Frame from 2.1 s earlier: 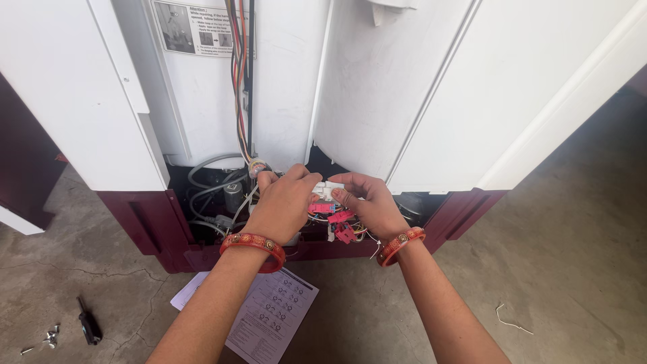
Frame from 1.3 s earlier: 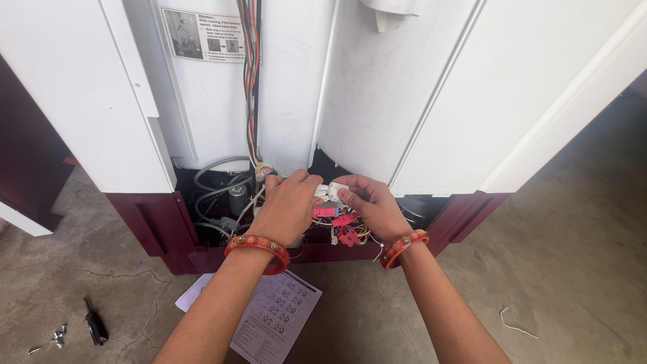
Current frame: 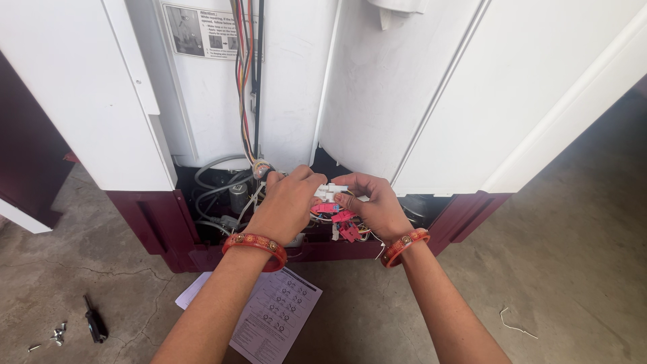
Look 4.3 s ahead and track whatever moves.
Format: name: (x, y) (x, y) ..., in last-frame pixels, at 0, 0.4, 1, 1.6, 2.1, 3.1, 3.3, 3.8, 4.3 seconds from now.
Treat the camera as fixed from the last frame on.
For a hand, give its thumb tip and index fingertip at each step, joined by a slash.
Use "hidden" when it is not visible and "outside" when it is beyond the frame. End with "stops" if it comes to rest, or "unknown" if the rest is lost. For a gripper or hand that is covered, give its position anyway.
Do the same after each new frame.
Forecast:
wire bundle with pink connectors: (341, 217) (341, 218) (341, 217) (345, 216) (351, 221) (345, 225) (345, 227) stops
right hand: (336, 198)/(333, 184) (338, 194)/(333, 184) (339, 190)/(332, 182) (353, 176)/(340, 179) (354, 174)/(341, 192) (344, 171)/(348, 204) (343, 173)/(349, 208) (352, 171)/(353, 204) (347, 178)/(354, 211)

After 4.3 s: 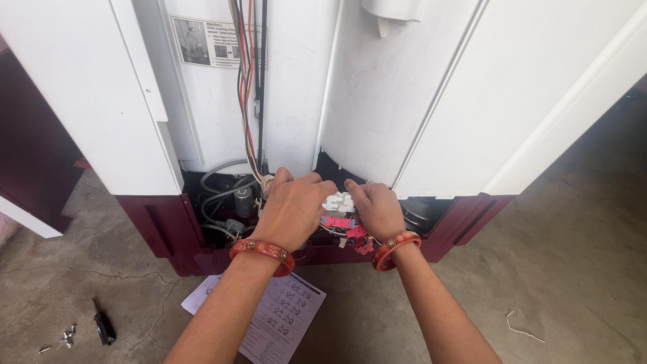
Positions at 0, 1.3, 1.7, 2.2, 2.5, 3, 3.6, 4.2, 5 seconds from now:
white plastic wire connector: (339, 202) (337, 209) (336, 210) (327, 193) (326, 196) (327, 196) (322, 196) (324, 193) (326, 190)
wire bundle with pink connectors: (351, 231) (338, 231) (336, 233) (341, 224) (344, 225) (344, 226) (337, 226) (340, 224) (335, 223)
left hand: (320, 209)/(331, 196) (323, 219)/(324, 207) (316, 214)/(324, 205) (316, 203)/(315, 180) (316, 206)/(317, 189) (322, 205)/(316, 192) (314, 209)/(309, 191) (315, 211)/(313, 189) (315, 200)/(316, 184)
right hand: (348, 180)/(356, 212) (342, 179)/(353, 213) (339, 179)/(348, 210) (337, 208)/(333, 186) (338, 206)/(331, 187) (337, 207)/(331, 190) (332, 209)/(331, 188) (329, 208)/(329, 185) (329, 204)/(326, 185)

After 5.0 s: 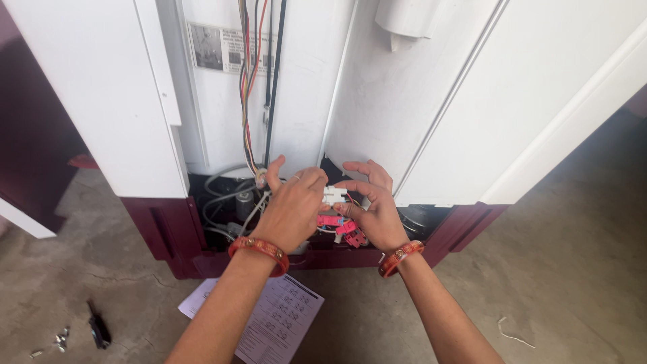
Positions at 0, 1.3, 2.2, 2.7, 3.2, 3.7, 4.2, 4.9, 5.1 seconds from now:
white plastic wire connector: (334, 195) (336, 196) (340, 199) (338, 200) (336, 201) (329, 196) (322, 190) (319, 188) (319, 197)
wire bundle with pink connectors: (342, 227) (349, 226) (346, 228) (345, 232) (342, 230) (338, 228) (337, 214) (327, 215) (327, 223)
left hand: (323, 204)/(324, 189) (327, 204)/(326, 182) (320, 208)/(326, 187) (315, 209)/(324, 194) (315, 208)/(324, 191) (323, 204)/(315, 186) (306, 196)/(314, 173) (292, 218)/(276, 203) (303, 200)/(294, 192)
right hand: (336, 209)/(334, 190) (343, 208)/(341, 188) (338, 212)/(338, 185) (334, 213)/(334, 188) (335, 215)/(337, 190) (337, 220)/(333, 203) (346, 209)/(341, 197) (338, 212)/(336, 204) (340, 224)/(335, 208)

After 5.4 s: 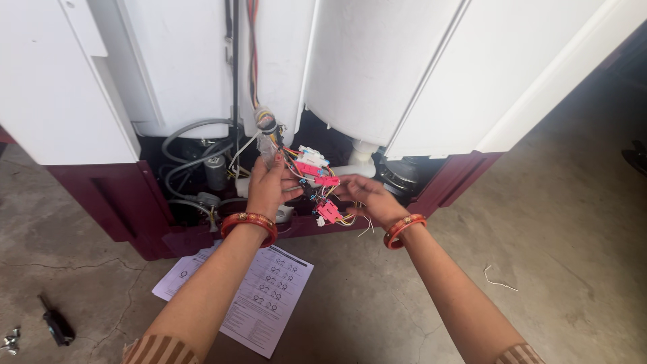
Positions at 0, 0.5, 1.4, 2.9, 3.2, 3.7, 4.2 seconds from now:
white plastic wire connector: (311, 157) (303, 189) (309, 199) hidden (294, 201) (291, 195) (295, 178)
wire bundle with pink connectors: (320, 187) (309, 210) (311, 217) (319, 211) (309, 209) stops
black plastic wire connector: hidden hidden (354, 179) (361, 176) (359, 181) (358, 186) (368, 180)
left hand: (278, 155)/(284, 156) (269, 182)/(285, 185) (278, 240)/(275, 233) (304, 181)/(263, 182) (289, 184)/(274, 173) (284, 177)/(275, 162) (296, 170)/(278, 169)
right hand: (351, 186)/(340, 183) (365, 210)/(365, 199) (347, 188)/(356, 187) (340, 180)/(360, 176) (343, 182)/(339, 183) (336, 192)/(338, 193) (347, 184)/(355, 181)

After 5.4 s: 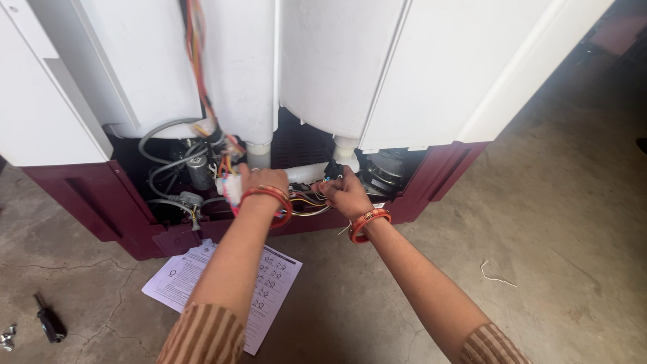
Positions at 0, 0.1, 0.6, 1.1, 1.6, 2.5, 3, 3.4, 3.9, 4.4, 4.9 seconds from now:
wire bundle with pink connectors: (298, 200) (296, 202) (296, 209) (290, 210) (298, 204) (296, 217) (303, 201) (300, 195) (298, 206) (289, 210) (283, 212)
black plastic wire connector: (335, 170) (336, 170) (341, 172) (337, 181) (345, 175) (342, 185) (345, 175) (330, 188) (316, 194) (326, 192) (325, 195)
left hand: (277, 184)/(276, 184) (273, 191)/(274, 185) (285, 217)/(288, 195) (298, 201)/(294, 189) (291, 190)/(288, 184) (304, 208)/(308, 189) (292, 186)/(301, 176) (289, 182)/(298, 170) (283, 197)/(300, 189) (275, 199)/(299, 171) (270, 186)/(282, 172)
right hand: (323, 183)/(331, 174) (325, 182)/(334, 172) (331, 186)/(349, 169) (320, 184)/(329, 178) (326, 177)/(329, 174) (320, 191)/(331, 183) (327, 186)/(338, 168) (335, 193)/(331, 181) (327, 202)/(324, 184) (322, 194)/(325, 189) (312, 208)/(316, 199)

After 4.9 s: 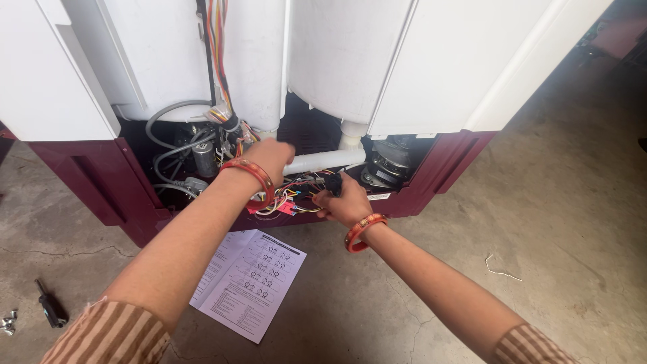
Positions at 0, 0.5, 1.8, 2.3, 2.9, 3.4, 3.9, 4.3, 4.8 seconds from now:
wire bundle with pink connectors: (289, 200) (284, 202) (309, 198) (304, 203) (299, 206) (295, 210) (295, 208) (304, 203) (315, 203)
black plastic wire connector: (333, 183) (321, 181) (338, 181) (321, 192) (319, 191) (318, 192) (319, 191) stops
left hand: (276, 173)/(289, 159) (266, 192)/(280, 185) (305, 194)/(306, 182) (304, 198)/(304, 185) (306, 201)/(309, 187) (310, 197)/(301, 196) (312, 194)/(304, 193) (311, 200)/(304, 187) (313, 200)/(304, 195)
right hand: (319, 196)/(323, 188) (303, 199)/(309, 176) (352, 175)/(340, 174) (328, 204)/(329, 187) (332, 200)/(331, 181) (329, 200)/(328, 186) (330, 200)/(328, 186) (333, 186)/(332, 179) (334, 182)/(326, 188)

